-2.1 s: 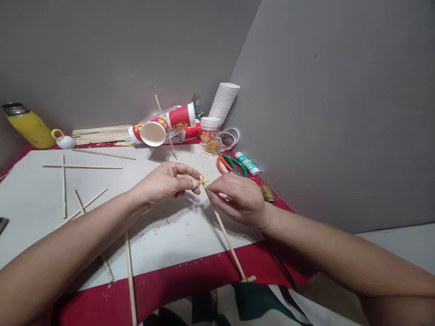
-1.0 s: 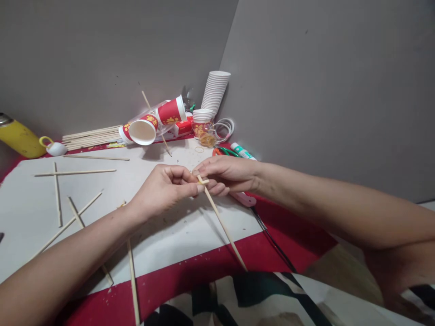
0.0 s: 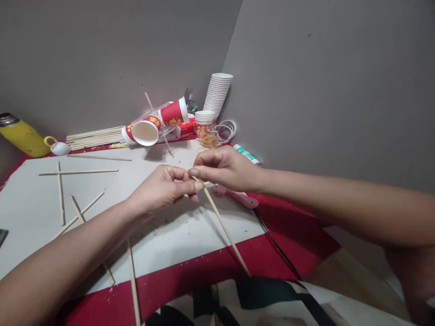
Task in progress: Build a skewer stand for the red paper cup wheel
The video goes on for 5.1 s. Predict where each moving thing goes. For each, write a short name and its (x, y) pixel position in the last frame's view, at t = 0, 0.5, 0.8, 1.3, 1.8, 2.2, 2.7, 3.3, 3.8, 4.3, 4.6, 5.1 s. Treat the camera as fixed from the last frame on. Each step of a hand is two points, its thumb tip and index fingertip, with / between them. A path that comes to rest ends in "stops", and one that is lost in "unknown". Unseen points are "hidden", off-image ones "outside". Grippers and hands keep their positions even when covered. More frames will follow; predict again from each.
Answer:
square wooden skewer frame: (181, 251) (180, 251) (179, 250) (181, 253) (179, 241) (174, 235) (161, 217) (166, 228) (167, 226) (162, 216) stops
left hand: (209, 188)/(198, 194) (206, 186)/(200, 193) (208, 186)/(198, 198) (204, 186)/(202, 195) (200, 175)/(197, 176) (192, 168)/(189, 173) (155, 157)/(154, 159) (127, 225)/(112, 236) (121, 213)/(122, 213) (119, 208)/(120, 206) (117, 206)/(118, 204) (113, 208)/(105, 214)
right hand: (186, 175)/(202, 182) (193, 176)/(210, 180) (201, 174)/(212, 181) (200, 192)/(208, 196) (206, 193)/(202, 201) (197, 183)/(196, 192) (193, 187)/(187, 182) (171, 189)/(173, 185) (134, 189)/(137, 191) (136, 183)/(138, 187) (158, 171)/(153, 166) (193, 204)/(206, 207)

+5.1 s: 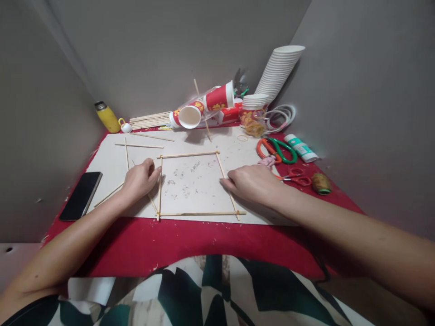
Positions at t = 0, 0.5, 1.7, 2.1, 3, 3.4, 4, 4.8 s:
red paper cup wheel on a skewer axle: (203, 107) (203, 107) (200, 110) (200, 109) (239, 37) hidden hidden (288, 124)
crossed pair of wooden skewers: (138, 173) (138, 173) (138, 173) (138, 173) (138, 173) (138, 173) (138, 173) (124, 175)
left hand: (160, 170)/(154, 174) (149, 185)/(144, 188) (161, 140)/(160, 144) (172, 132)/(167, 114) (139, 125)/(129, 109) (134, 173)/(126, 174) (136, 174)/(129, 176) (126, 174)/(124, 168)
right hand: (223, 180)/(235, 187) (227, 180)/(231, 186) (203, 132)/(203, 136) (203, 127)/(199, 130) (219, 100)/(220, 107) unknown

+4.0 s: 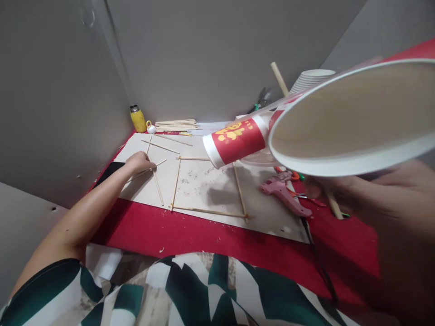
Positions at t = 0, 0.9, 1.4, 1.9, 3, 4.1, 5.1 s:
red paper cup wheel on a skewer axle: hidden (300, 131) (305, 129) (310, 127) (301, 118) (294, 112) (237, 128)
crossed pair of wooden skewers: (154, 167) (149, 164) (193, 126) (205, 133) (208, 130) stops
left hand: (156, 167)/(150, 168) (148, 165)/(147, 160) (194, 126)/(198, 121) (205, 129)/(204, 127) (212, 131)/(207, 135) (212, 125)/(207, 127) (213, 135)/(212, 137)

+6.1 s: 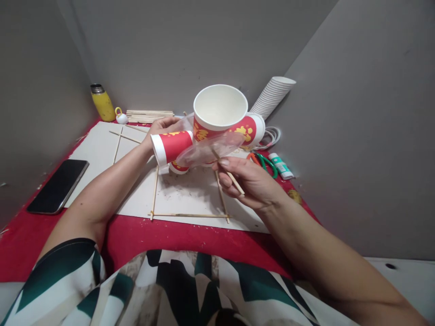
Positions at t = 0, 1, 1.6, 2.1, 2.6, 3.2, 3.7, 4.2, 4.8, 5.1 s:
red paper cup wheel on a skewer axle: (207, 132) (205, 138) (208, 135) (213, 137) (215, 137) (214, 138) (214, 137) (214, 136) (210, 137) (211, 130)
crossed pair of wooden skewers: (120, 135) (120, 135) (116, 138) (112, 118) (136, 269) (247, 211) (237, 206) (234, 198) (219, 194) (218, 189)
left hand: (185, 126)/(184, 125) (125, 141)/(127, 138) (123, 130)/(120, 129) (101, 118)/(98, 121) (134, 255)/(134, 250) (243, 215)/(237, 216) (224, 207)/(220, 209) (224, 203)/(220, 206) (219, 200)/(213, 204) (216, 195)/(214, 204)
right hand: (220, 162)/(214, 170) (216, 165)/(214, 172) (221, 166)/(215, 171) (220, 164)/(217, 172) (218, 163)/(215, 170) (218, 163)/(214, 169) (215, 162)/(214, 170) (215, 162)/(217, 169) (213, 161)/(216, 168) (210, 158)/(213, 160)

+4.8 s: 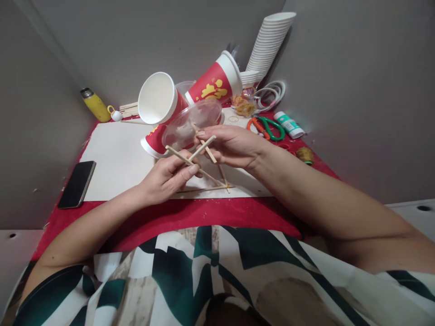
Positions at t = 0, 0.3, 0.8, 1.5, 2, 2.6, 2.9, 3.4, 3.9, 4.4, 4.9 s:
red paper cup wheel on a skewer axle: (185, 112) (184, 105) (179, 109) (176, 110) (184, 98) (193, 76) (186, 70) (213, 55) (195, 52) (179, 82) (179, 89)
crossed pair of wooden skewers: hidden hidden hidden hidden (154, 143) (169, 136) stops
crossed pair of wooden skewers: (188, 162) (188, 159) (191, 165) (200, 165) (241, 170) (209, 231) (204, 232) (161, 134) (184, 157) (189, 148) (193, 152)
left hand: (199, 170)/(198, 175) (197, 166)/(200, 176) (200, 172)/(202, 181) (193, 183)/(199, 169) (153, 150)/(158, 152) (175, 192)/(187, 182) (204, 230)/(223, 222) (177, 140)/(182, 144) (196, 163)/(200, 169) (201, 160)/(212, 156) (203, 163)/(209, 159)
right hand: (194, 135)/(198, 141) (192, 133)/(194, 134) (183, 136)/(192, 138) (184, 143)/(197, 150) (196, 134)/(206, 139) (204, 125)/(205, 127) (196, 123)/(196, 121) (211, 106)/(215, 107) (193, 103)/(197, 105) (183, 127)/(187, 129) (183, 131)/(187, 133)

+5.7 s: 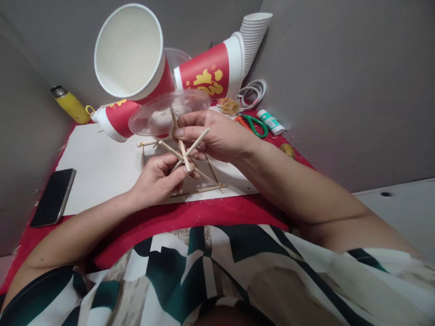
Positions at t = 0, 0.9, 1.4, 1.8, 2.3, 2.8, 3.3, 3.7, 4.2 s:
red paper cup wheel on a skewer axle: (163, 92) (160, 96) (159, 97) (156, 101) (156, 101) (154, 100) (153, 100) (153, 106) (158, 108)
left hand: (195, 167)/(199, 165) (167, 198)/(168, 202) (165, 202)/(165, 201) (161, 208)/(164, 197) (156, 167)/(155, 172) (183, 176)/(178, 154) (192, 171)/(195, 158) stops
right hand: (170, 135)/(179, 137) (168, 138)/(173, 140) (167, 140)/(171, 142) (166, 142)/(174, 143) (165, 143)/(175, 144) (165, 142)/(174, 146) (166, 145)/(174, 143) (166, 146)/(177, 149) (169, 147)/(180, 151)

